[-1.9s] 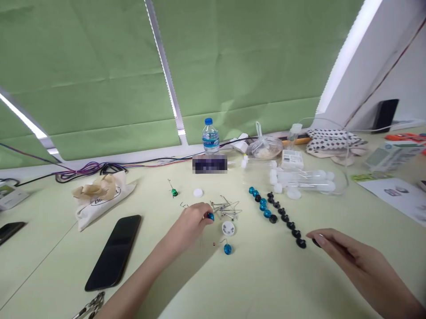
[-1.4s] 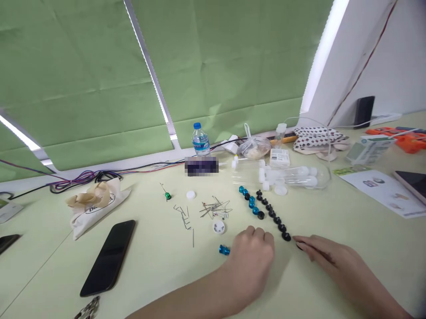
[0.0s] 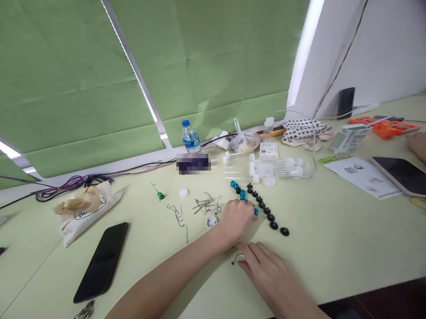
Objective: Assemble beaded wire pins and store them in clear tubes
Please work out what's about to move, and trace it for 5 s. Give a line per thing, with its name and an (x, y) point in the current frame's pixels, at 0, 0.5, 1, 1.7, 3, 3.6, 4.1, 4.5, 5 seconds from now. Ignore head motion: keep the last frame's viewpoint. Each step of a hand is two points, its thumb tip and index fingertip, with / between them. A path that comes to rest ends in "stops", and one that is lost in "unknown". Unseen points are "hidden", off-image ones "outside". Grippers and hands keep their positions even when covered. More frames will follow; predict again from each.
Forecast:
black round cap bead: (284, 231) (284, 230) (274, 227) hidden (258, 220) stops
blue metallic bead: (218, 245) (218, 245) (218, 245) (214, 223) (214, 226) (215, 229) (215, 247) (215, 243) (215, 239)
bent wire pin with red tip: (236, 256) (239, 251) (239, 251) hidden (208, 210) (211, 212) (209, 223) (207, 219) (206, 214)
left hand: (257, 217)/(248, 214) (254, 215)/(254, 213) (244, 212)/(246, 208) (204, 215)/(212, 216) (212, 223)/(213, 217) (215, 226)/(215, 221) (212, 225)/(215, 237) (204, 224)/(213, 221) (209, 219)/(213, 231)
right hand: (249, 260)/(238, 249) (287, 232)/(286, 232) (275, 229)/(279, 224) (223, 198)/(221, 210) (217, 224)/(221, 234) (216, 220)/(222, 233) (225, 233)/(222, 240) (222, 203)/(225, 230) (226, 223)/(215, 223)

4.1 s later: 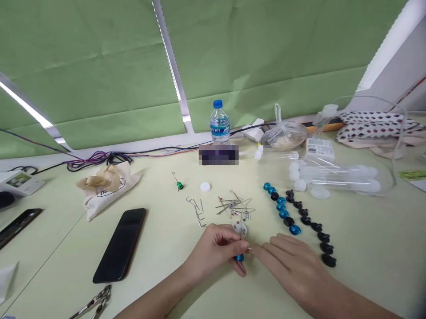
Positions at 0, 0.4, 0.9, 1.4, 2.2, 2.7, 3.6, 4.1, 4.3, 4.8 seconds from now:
blue metallic bead: (240, 258) (240, 254) (240, 248) hidden hidden hidden hidden hidden hidden hidden
small L-shaped metal hex key: (251, 248) (254, 237) (251, 239) (251, 240) (251, 240) (258, 246) (253, 231) (248, 233) (250, 231) (254, 238)
bent wire pin with red tip: (240, 236) (239, 230) (237, 223) hidden hidden (240, 243) hidden hidden hidden (229, 230)
left hand: (250, 245)/(251, 259) (238, 239)/(248, 236) (245, 234)/(248, 249) (242, 239)/(248, 246) (240, 238)/(246, 246) (237, 244)/(250, 244) (238, 230)/(242, 244) (240, 230)/(242, 247) (236, 227)/(240, 243) (237, 235)/(248, 240)
right hand: (265, 257)/(258, 262) (264, 216)/(264, 252) (268, 245)/(252, 240) (258, 244)/(261, 260) (257, 242)/(261, 257) (256, 227)/(267, 263) (262, 220)/(251, 245) (254, 242)/(248, 243) (263, 220)/(253, 241) (258, 225)/(266, 254)

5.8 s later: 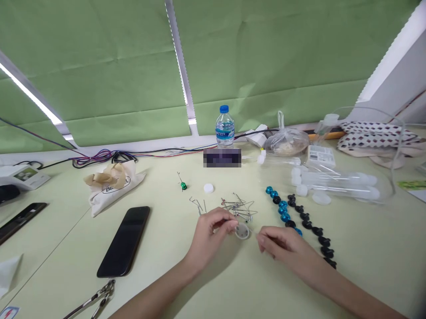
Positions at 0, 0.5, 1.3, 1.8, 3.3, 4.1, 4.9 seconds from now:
blue metallic bead: hidden hidden hidden (214, 207) (225, 232) hidden hidden
green metallic bead: (183, 185) (183, 185) (183, 185) (183, 185) (183, 184) (233, 220) (239, 233)
small L-shaped metal hex key: (256, 235) (259, 229) (262, 233) (262, 233) (262, 223) (253, 224) (252, 232)
bent wire pin with red tip: hidden hidden (252, 240) (242, 207) hidden hidden hidden
bent wire pin with ring tip: (180, 177) (180, 177) (180, 177) (180, 177) hidden (229, 204) (238, 217)
left hand: (237, 221)/(241, 229) (239, 223)/(244, 229) (239, 228)/(246, 233) (221, 212)/(223, 212) (186, 188)/(184, 183) (236, 216)/(243, 214) (243, 231)/(251, 230)
right hand: (255, 236)/(266, 255) (262, 233)/(269, 233) (263, 235)/(256, 228) (257, 202)/(249, 211) (276, 229)/(275, 239) (263, 228)/(257, 233) (259, 236)/(257, 244)

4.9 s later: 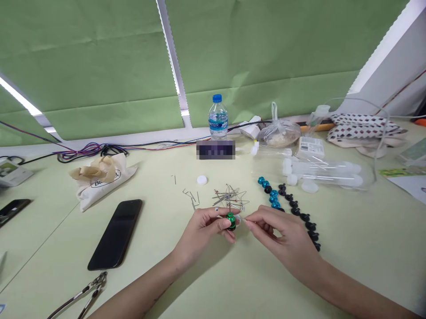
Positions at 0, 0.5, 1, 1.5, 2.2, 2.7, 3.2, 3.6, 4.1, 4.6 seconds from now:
green metallic bead: (230, 221) (229, 220) (228, 244) hidden hidden hidden (225, 235) stops
small L-shaped metal hex key: (242, 219) (241, 222) (239, 234) (242, 230) (238, 222) (243, 223) (237, 228) (243, 230) (238, 221) (243, 232)
bent wire pin with ring tip: (229, 206) (229, 209) (227, 215) (238, 242) (228, 229) (230, 235) (222, 212) (236, 244) (229, 226) (223, 210)
left hand: (233, 218)/(242, 218) (236, 225)/(241, 221) (238, 228)/(239, 246) (228, 231)/(239, 236) (229, 222)/(233, 234) (228, 223)/(234, 234) (230, 224)/(232, 235) (227, 231)/(237, 236) (224, 222)/(231, 228) (232, 225)/(237, 235)
right hand: (249, 223)/(247, 231) (247, 224)/(246, 236) (255, 241)/(244, 242) (244, 215)/(250, 242) (247, 222)/(246, 239) (253, 206)/(257, 248) (250, 232)/(238, 234) (248, 212)/(254, 255) (255, 210)/(239, 216) (246, 231)/(235, 225)

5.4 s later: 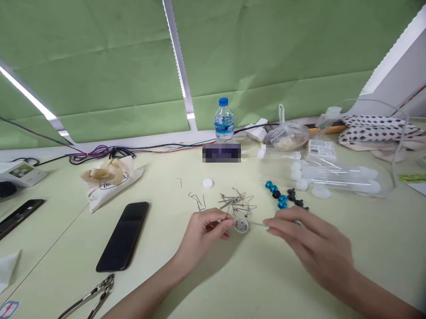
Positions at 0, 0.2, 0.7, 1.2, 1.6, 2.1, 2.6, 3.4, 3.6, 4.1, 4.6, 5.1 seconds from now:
green metallic bead: hidden hidden hidden hidden (215, 204) (213, 202) (222, 212) (240, 234) (243, 239) (238, 230) (241, 238) (239, 235)
small L-shaped metal hex key: (260, 224) (267, 206) (273, 197) (252, 218) hidden hidden hidden hidden hidden hidden hidden hidden
bent wire pin with ring tip: (228, 211) (236, 214) (255, 223) hidden hidden hidden hidden hidden hidden hidden hidden hidden
left hand: (235, 221)/(238, 230) (241, 219)/(245, 226) (245, 218)/(250, 224) (242, 212)/(248, 215) (222, 209)/(223, 201) (218, 206)/(217, 201) (230, 219)/(229, 212) (238, 232)/(237, 249) (244, 242)/(240, 252) (238, 232)/(236, 246) (240, 241)/(238, 250) (239, 238)/(238, 247)
right hand: (271, 224)/(268, 229) (284, 206)/(280, 212) (289, 194)/(284, 201) (262, 214)/(255, 221) (259, 200)/(253, 205) (253, 214)/(253, 224) (252, 220)/(265, 224) (251, 239)/(247, 225) (250, 229)/(252, 258) (250, 235)/(244, 230) (251, 226)/(252, 255) (246, 244)/(242, 228)

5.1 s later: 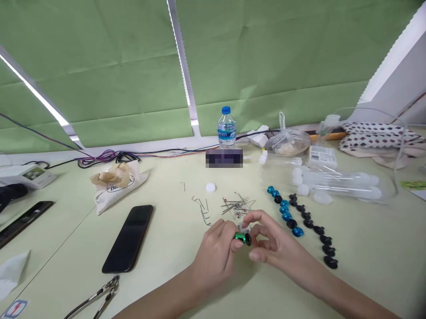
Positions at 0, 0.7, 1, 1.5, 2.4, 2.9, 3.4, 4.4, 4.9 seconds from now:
left hand: (241, 240)/(239, 250) (237, 234)/(235, 249) (236, 232)/(234, 249) (237, 234)/(237, 252) (234, 229)/(234, 247) (236, 233)/(236, 249) (240, 235)/(237, 249) (269, 266)/(280, 263) (303, 256)/(307, 239)
right hand: (247, 246)/(243, 230) (248, 242)/(247, 231) (246, 253)/(244, 225) (251, 234)/(249, 255) (253, 228)/(243, 231) (248, 239)/(242, 240) (253, 225)/(239, 227) (336, 290)/(337, 283) (331, 271)/(321, 255)

